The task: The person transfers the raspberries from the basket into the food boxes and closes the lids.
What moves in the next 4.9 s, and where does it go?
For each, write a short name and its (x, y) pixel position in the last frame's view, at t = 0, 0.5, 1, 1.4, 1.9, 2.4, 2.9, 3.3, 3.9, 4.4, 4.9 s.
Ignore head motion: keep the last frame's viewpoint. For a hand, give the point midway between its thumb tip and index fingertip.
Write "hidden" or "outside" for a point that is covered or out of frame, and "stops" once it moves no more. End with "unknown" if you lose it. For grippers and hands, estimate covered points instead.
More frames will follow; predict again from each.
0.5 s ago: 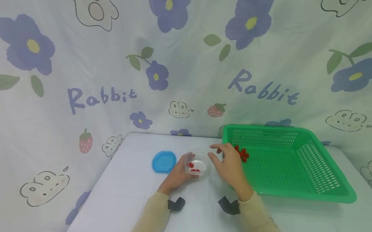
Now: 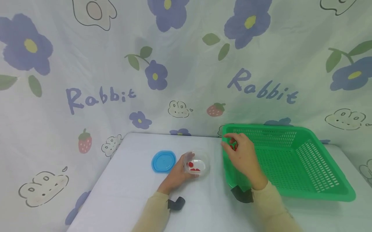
red raspberry: hidden hidden hidden hidden hidden (244, 150) (244, 150) (244, 150) (243, 146) (241, 142) (235, 145)
right hand: (217, 141) (230, 134) (236, 133) (237, 134) (236, 141) (238, 147) (239, 150) (240, 151) (239, 146) (237, 143) (231, 145)

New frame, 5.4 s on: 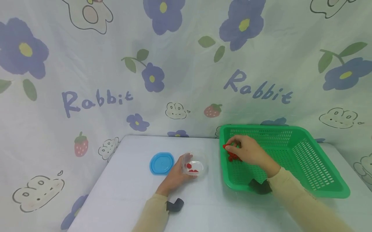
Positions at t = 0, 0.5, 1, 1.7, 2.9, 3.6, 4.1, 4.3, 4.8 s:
red raspberry: (224, 146) (213, 152) (204, 155) (196, 157) (191, 163) (194, 166) (196, 168) stops
right hand: (220, 149) (209, 154) (200, 158) (189, 160) (186, 166) (185, 161) (193, 155) (197, 152) (212, 144)

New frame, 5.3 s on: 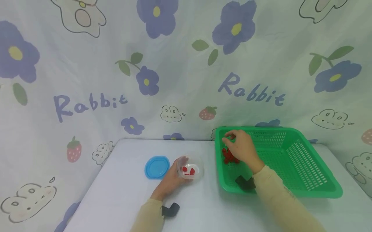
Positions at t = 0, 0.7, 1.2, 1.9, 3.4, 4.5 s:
red raspberry: hidden hidden (230, 150) (228, 151) (222, 144) (208, 149)
right hand: (218, 139) (224, 140) (227, 148) (225, 152) (219, 145) (203, 153)

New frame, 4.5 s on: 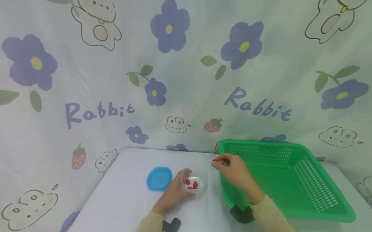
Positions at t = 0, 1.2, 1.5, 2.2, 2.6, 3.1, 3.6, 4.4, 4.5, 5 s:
red raspberry: (213, 161) (193, 172) (193, 172) hidden hidden hidden (193, 178) stops
right hand: (208, 165) (187, 175) (186, 174) (186, 173) (184, 172) (186, 168) (198, 164) (224, 152) (226, 150) (234, 147)

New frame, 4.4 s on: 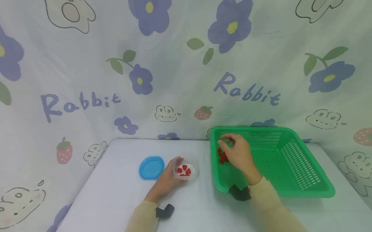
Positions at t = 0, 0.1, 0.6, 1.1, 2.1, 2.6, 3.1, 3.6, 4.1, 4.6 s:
red raspberry: (234, 157) (234, 157) (234, 157) (234, 157) (234, 157) (235, 156) (235, 156) (235, 152) (233, 147) (229, 144)
right hand: (214, 140) (216, 139) (224, 135) (228, 136) (230, 152) (230, 157) (230, 158) (230, 155) (228, 147) (223, 144)

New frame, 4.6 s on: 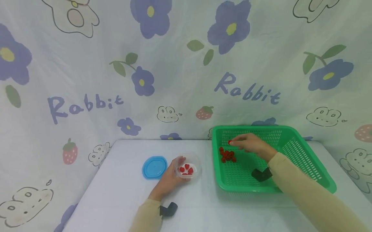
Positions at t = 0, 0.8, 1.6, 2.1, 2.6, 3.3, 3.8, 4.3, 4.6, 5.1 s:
red raspberry: (230, 142) (210, 143) (188, 153) (184, 158) (187, 159) hidden hidden (190, 166) stops
right hand: (224, 143) (205, 145) (183, 155) (178, 160) (181, 160) (181, 159) (178, 155) (190, 144) (202, 138) (216, 132)

